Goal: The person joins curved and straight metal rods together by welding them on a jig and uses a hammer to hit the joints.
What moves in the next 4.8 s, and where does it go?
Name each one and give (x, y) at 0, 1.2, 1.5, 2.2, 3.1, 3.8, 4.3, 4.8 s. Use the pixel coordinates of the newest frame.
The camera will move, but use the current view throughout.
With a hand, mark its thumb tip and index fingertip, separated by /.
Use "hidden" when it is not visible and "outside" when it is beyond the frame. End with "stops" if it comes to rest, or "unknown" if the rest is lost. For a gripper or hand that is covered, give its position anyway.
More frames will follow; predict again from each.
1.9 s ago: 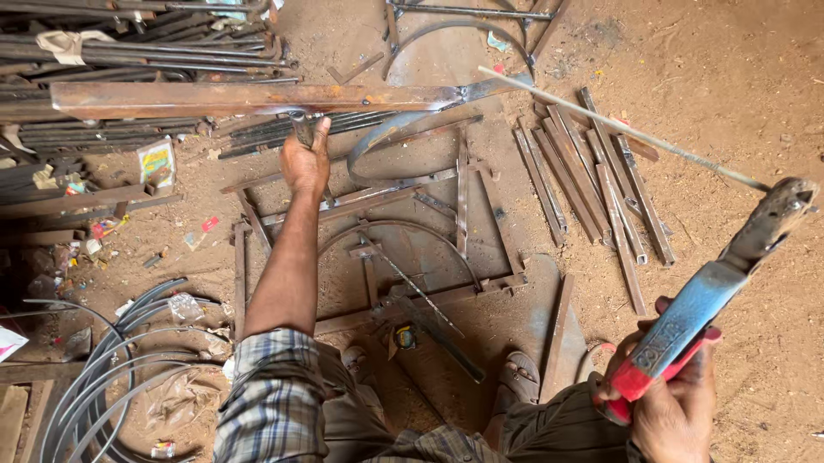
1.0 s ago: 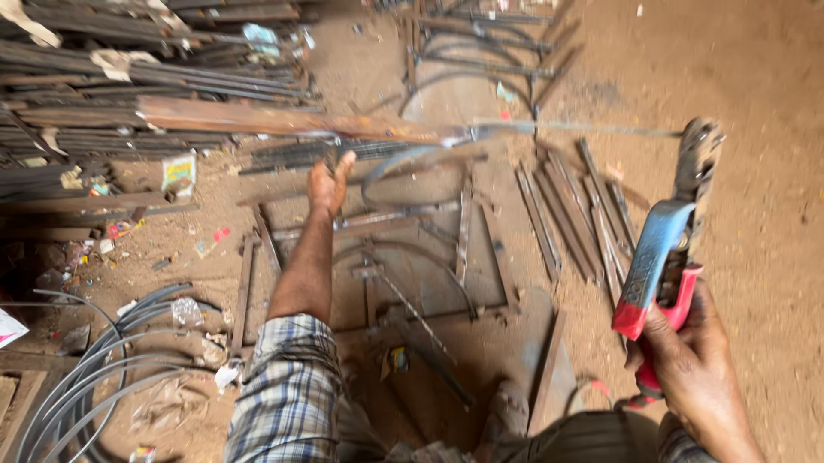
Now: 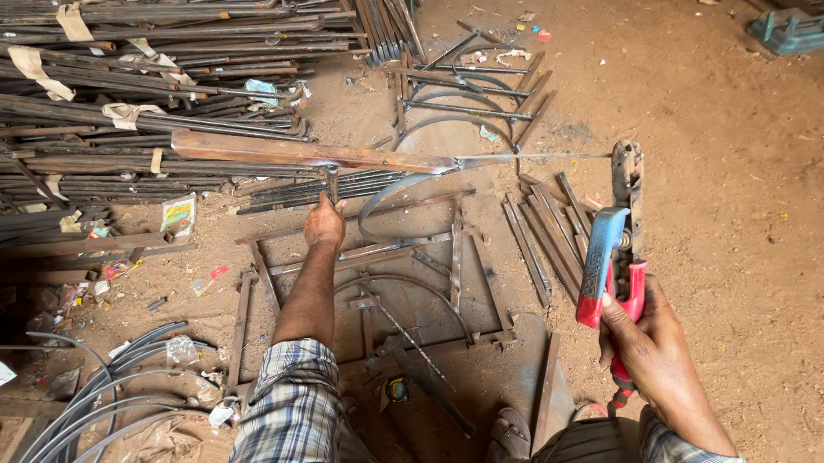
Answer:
red and blue welding electrode holder: (618, 257) (620, 266) (617, 266) (616, 268) (623, 269) (608, 269) stops
right hand: (603, 299)/(608, 291) (603, 305)/(609, 292) (600, 305)/(608, 292) (600, 309)/(607, 293) (607, 312)/(614, 298) (589, 308)/(600, 297) stops

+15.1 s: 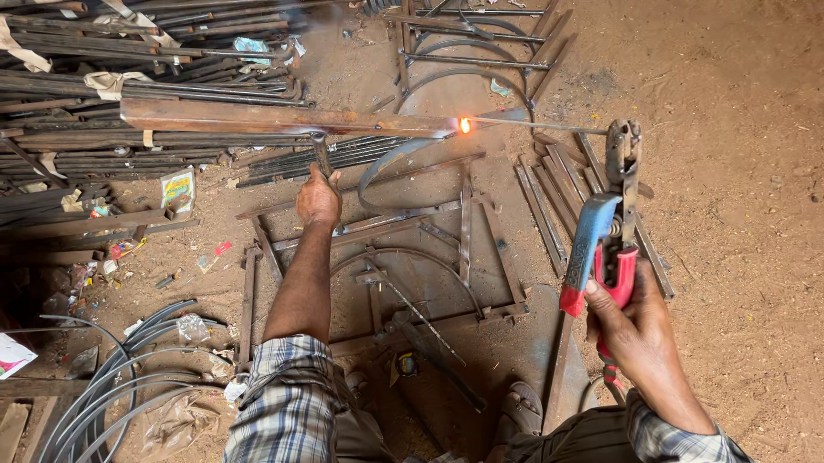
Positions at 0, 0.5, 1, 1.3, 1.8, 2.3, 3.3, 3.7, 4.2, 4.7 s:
red and blue welding electrode holder: (609, 242) (603, 239) (603, 241) (603, 241) (616, 246) (604, 247) (610, 248) (599, 250) (607, 253) (598, 255)
right hand: (586, 285)/(601, 268) (582, 282)/(596, 264) (583, 284)/(596, 271) (583, 284)/(597, 269) (590, 287)/(603, 269) (582, 290)/(597, 272) (584, 291)/(600, 271) (580, 295)/(597, 269) stops

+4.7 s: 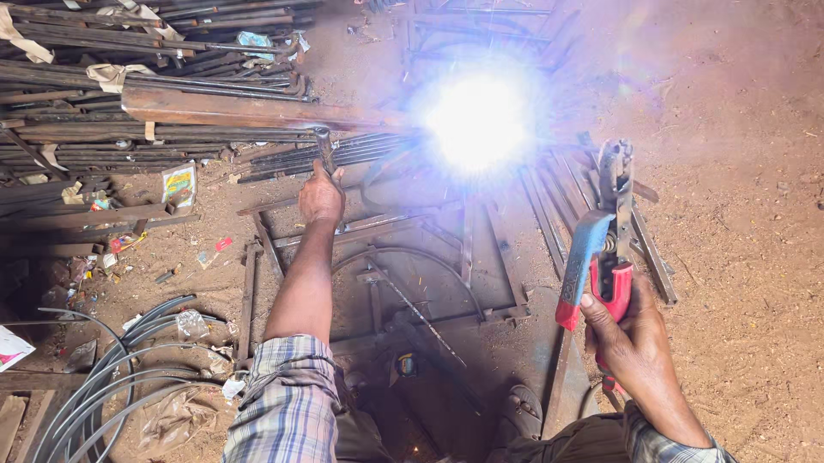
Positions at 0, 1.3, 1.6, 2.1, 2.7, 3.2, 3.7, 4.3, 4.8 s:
metal frame with curved strip and crossbar: (326, 132) (327, 134) (326, 135) (325, 134) (326, 137) (327, 135) (331, 134) (355, 144) (386, 190)
red and blue welding electrode holder: (605, 256) (595, 244) (603, 246) (597, 255) (606, 259) (597, 257) (613, 265) (652, 270) (604, 327)
left hand: (342, 170)/(322, 169) (343, 173)/(321, 163) (344, 172)/(323, 167) (343, 172)/(322, 169) (344, 172)/(320, 165) (344, 171)/(324, 169) (347, 173)/(323, 163) (354, 177)/(334, 158) (367, 170)/(351, 173)
right hand: (584, 301)/(600, 281) (574, 285)/(592, 264) (581, 289)/(594, 267) (578, 298)/(596, 285) (585, 299)/(601, 286) (578, 303)/(597, 289) (599, 306)/(617, 281) (661, 317)/(688, 316) (639, 369)/(651, 355)

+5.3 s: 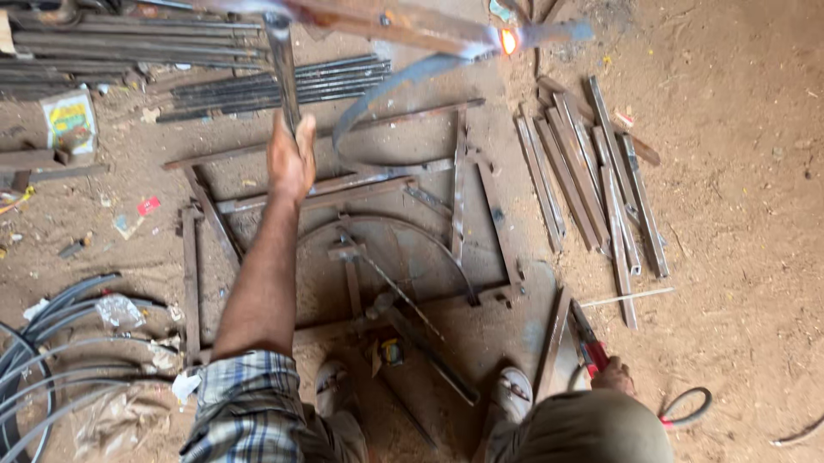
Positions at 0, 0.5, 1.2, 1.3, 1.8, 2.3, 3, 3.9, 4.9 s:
metal frame with curved strip and crossbar: (299, 90) (324, 81) (322, 97) (322, 121) (374, 267) (387, 299) (411, 284) (364, 180) (403, 192)
left hand: (308, 123)/(289, 112) (327, 114)/(320, 107) (360, 105)/(316, 106) (356, 120)/(316, 116) (402, 269)/(389, 255) (415, 306)/(403, 274) (401, 285)/(397, 257) (379, 195)/(397, 141) (384, 187)/(389, 158)
right hand: (593, 365)/(609, 353) (596, 383)/(624, 363) (642, 426)/(664, 421) (660, 432)/(680, 428) (546, 317)/(552, 294) (439, 294)/(442, 288) (464, 288)/(462, 281) (455, 200)/(443, 127) (456, 197)/(454, 148)

